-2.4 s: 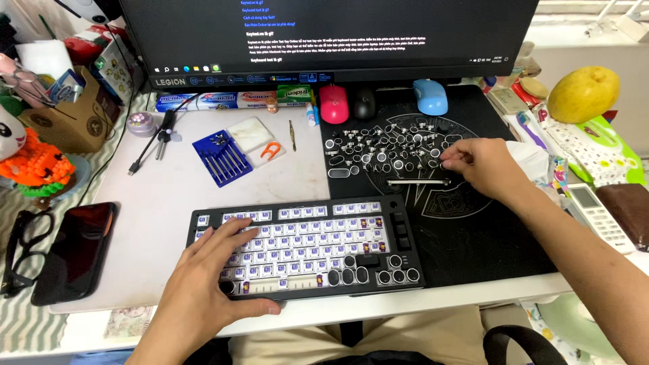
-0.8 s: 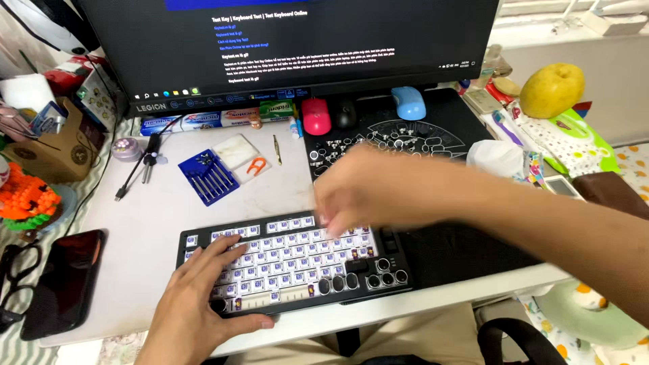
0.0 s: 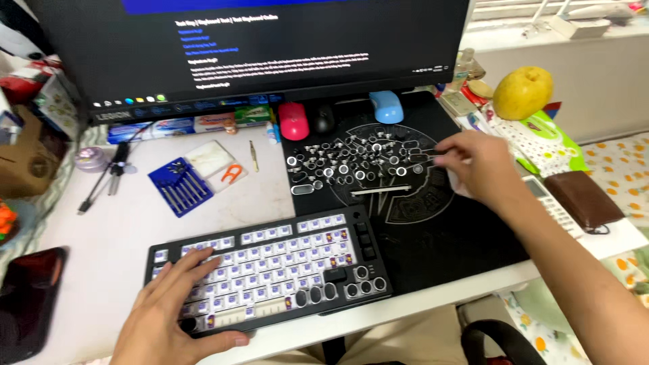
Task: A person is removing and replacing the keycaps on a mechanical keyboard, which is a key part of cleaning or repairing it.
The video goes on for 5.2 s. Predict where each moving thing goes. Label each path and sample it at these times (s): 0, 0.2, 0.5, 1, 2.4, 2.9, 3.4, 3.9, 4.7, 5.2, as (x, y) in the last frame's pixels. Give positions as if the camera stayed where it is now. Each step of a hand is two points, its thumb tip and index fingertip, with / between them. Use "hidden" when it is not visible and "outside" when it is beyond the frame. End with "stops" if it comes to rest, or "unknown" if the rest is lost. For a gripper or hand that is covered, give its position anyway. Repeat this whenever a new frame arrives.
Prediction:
tissue pack with white tissue sticking out: (461, 180) (471, 170) (487, 170) (523, 160) (515, 152) stops
wide black keycap: (336, 275) (336, 275) (336, 275) (336, 275) (345, 246) (433, 175) (435, 163) (421, 168) hidden hidden
left hand: (245, 341)/(218, 259) (242, 339)/(217, 259) (244, 337)/(217, 259) (247, 342)/(217, 261) (246, 343)/(215, 261) (246, 339)/(217, 257) (245, 338)/(219, 256) (247, 338)/(219, 257) (184, 363)/(153, 273) (173, 337)/(153, 267)
right hand: (437, 165)/(441, 150) (467, 197)/(472, 146) (496, 182)/(493, 162) (523, 165)/(525, 141) (353, 259)/(353, 251) (440, 177)/(428, 170) (441, 164)/(432, 156) (401, 221)/(392, 206) (178, 346)/(172, 311) (169, 328)/(140, 288)

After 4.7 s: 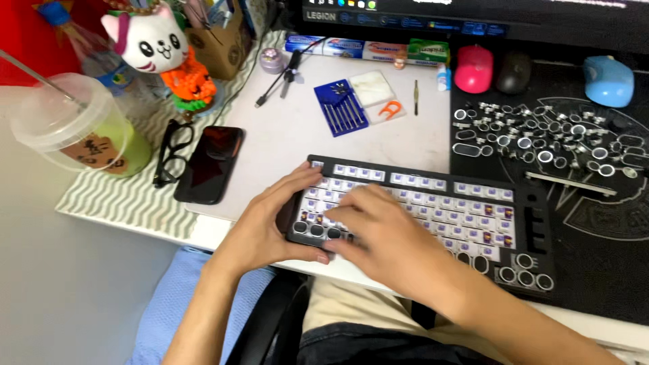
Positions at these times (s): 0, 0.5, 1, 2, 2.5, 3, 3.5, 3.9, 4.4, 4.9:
oval black keycap with silver rim: (316, 230) (316, 230) (316, 230) (321, 228) (397, 190) (474, 151) (471, 153) hidden hidden hidden
oval black keycap with silver rim: (334, 233) (334, 233) (334, 233) (334, 233) (334, 233) (334, 233) (334, 233) (339, 230) (374, 204) (410, 177)
left hand: (328, 264)/(323, 177) (319, 238)/(319, 172) (324, 262)/(320, 169) (321, 262)/(318, 168) (321, 246)/(322, 168) (326, 260)/(322, 166) stops
right hand: (326, 248)/(326, 217) (306, 228)/(293, 186) (422, 160)/(428, 151) (322, 239)/(340, 242) (316, 235)/(311, 236) (469, 164)/(464, 144) (471, 164)/(479, 146) (339, 244)/(345, 237) (353, 246)/(351, 233) (412, 188)/(409, 182)

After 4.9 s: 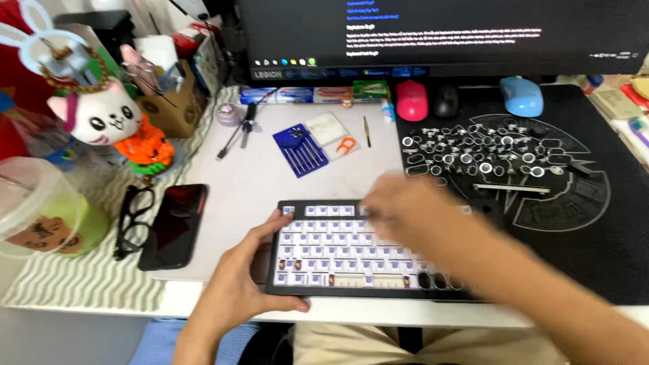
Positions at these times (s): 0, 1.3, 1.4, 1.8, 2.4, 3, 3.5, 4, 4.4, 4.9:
long spacebar keycap: (511, 188) (511, 188) (511, 188) (511, 188) (511, 188) (506, 186) (502, 178) (507, 183) stops
right hand: (375, 223)/(372, 218) (424, 294)/(436, 288) (425, 295)/(430, 284) (435, 292)/(434, 287) (427, 278)/(440, 278) (536, 200)/(542, 187) (550, 185)/(552, 168) (532, 218)/(538, 189) (443, 305)/(432, 274) (436, 292)/(439, 279)

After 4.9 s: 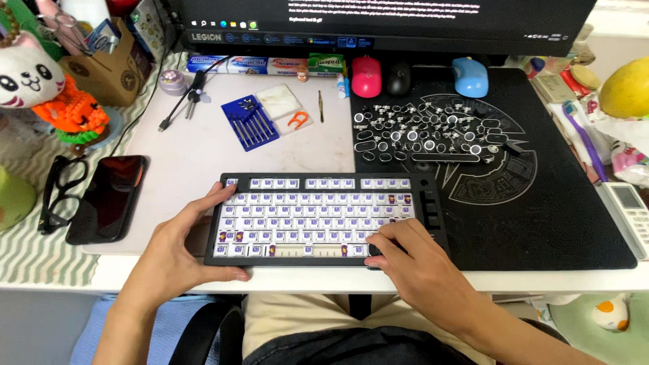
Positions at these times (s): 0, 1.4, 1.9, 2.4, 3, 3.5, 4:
oval black keycap with silver rim: (374, 249) (378, 245) (378, 246) (418, 189) (504, 157) hidden hidden
right hand: (371, 258)/(373, 245) (369, 265)/(373, 240) (378, 261)/(385, 251) (420, 193)/(416, 187) (504, 161)/(505, 148) (387, 263)/(393, 249) (399, 239)/(395, 251)

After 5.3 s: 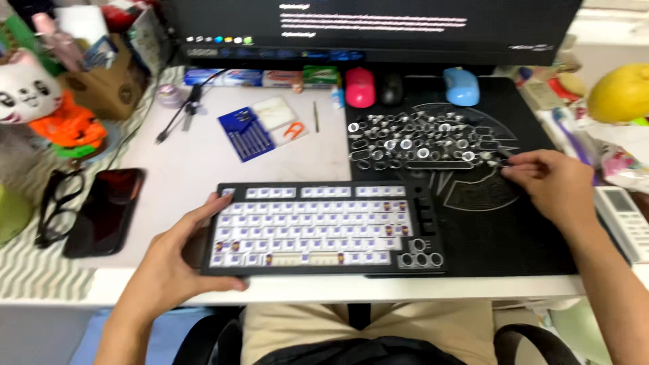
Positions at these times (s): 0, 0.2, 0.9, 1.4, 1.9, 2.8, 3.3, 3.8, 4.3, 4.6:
round black keycap with silver rim: (407, 260) (407, 260) (400, 257) (405, 261) (500, 187) hidden hidden hidden hidden hidden
round black keycap with silver rim: (422, 260) (422, 260) (422, 260) (422, 260) (422, 260) (419, 259) (450, 226) (478, 196) (503, 170) hidden
right hand: (506, 174)/(511, 166) (504, 172)/(511, 163) (413, 272)/(409, 269) (412, 266)/(417, 268) (504, 194)/(497, 184) (424, 272)/(411, 255) (433, 256)/(427, 256) (443, 256)/(436, 255) (512, 174)/(515, 166) (443, 255)/(432, 229)

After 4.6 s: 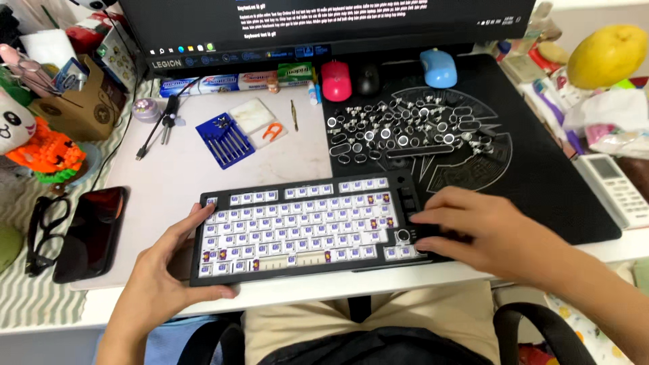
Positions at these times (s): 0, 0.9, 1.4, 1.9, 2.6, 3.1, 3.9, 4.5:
round black keycap with silver rim: (403, 235) (425, 214) (502, 154) hidden hidden hidden hidden hidden
round black keycap with silver rim: (423, 248) (423, 248) (423, 248) (427, 250) (518, 162) (516, 159) (509, 153) (509, 153)
left hand: (232, 296)/(208, 208) (234, 302)/(210, 212) (236, 299)/(213, 211) (235, 298)/(211, 209) (233, 297)/(210, 209) (223, 276)/(189, 201) (224, 208)/(211, 202) (301, 202)/(300, 192)
right hand: (424, 243)/(413, 218) (422, 223)/(423, 212) (499, 160)/(508, 154) (423, 265)/(413, 247) (515, 174)/(517, 160) (492, 174)/(498, 163) (407, 183)/(403, 180) (319, 194)/(319, 189)

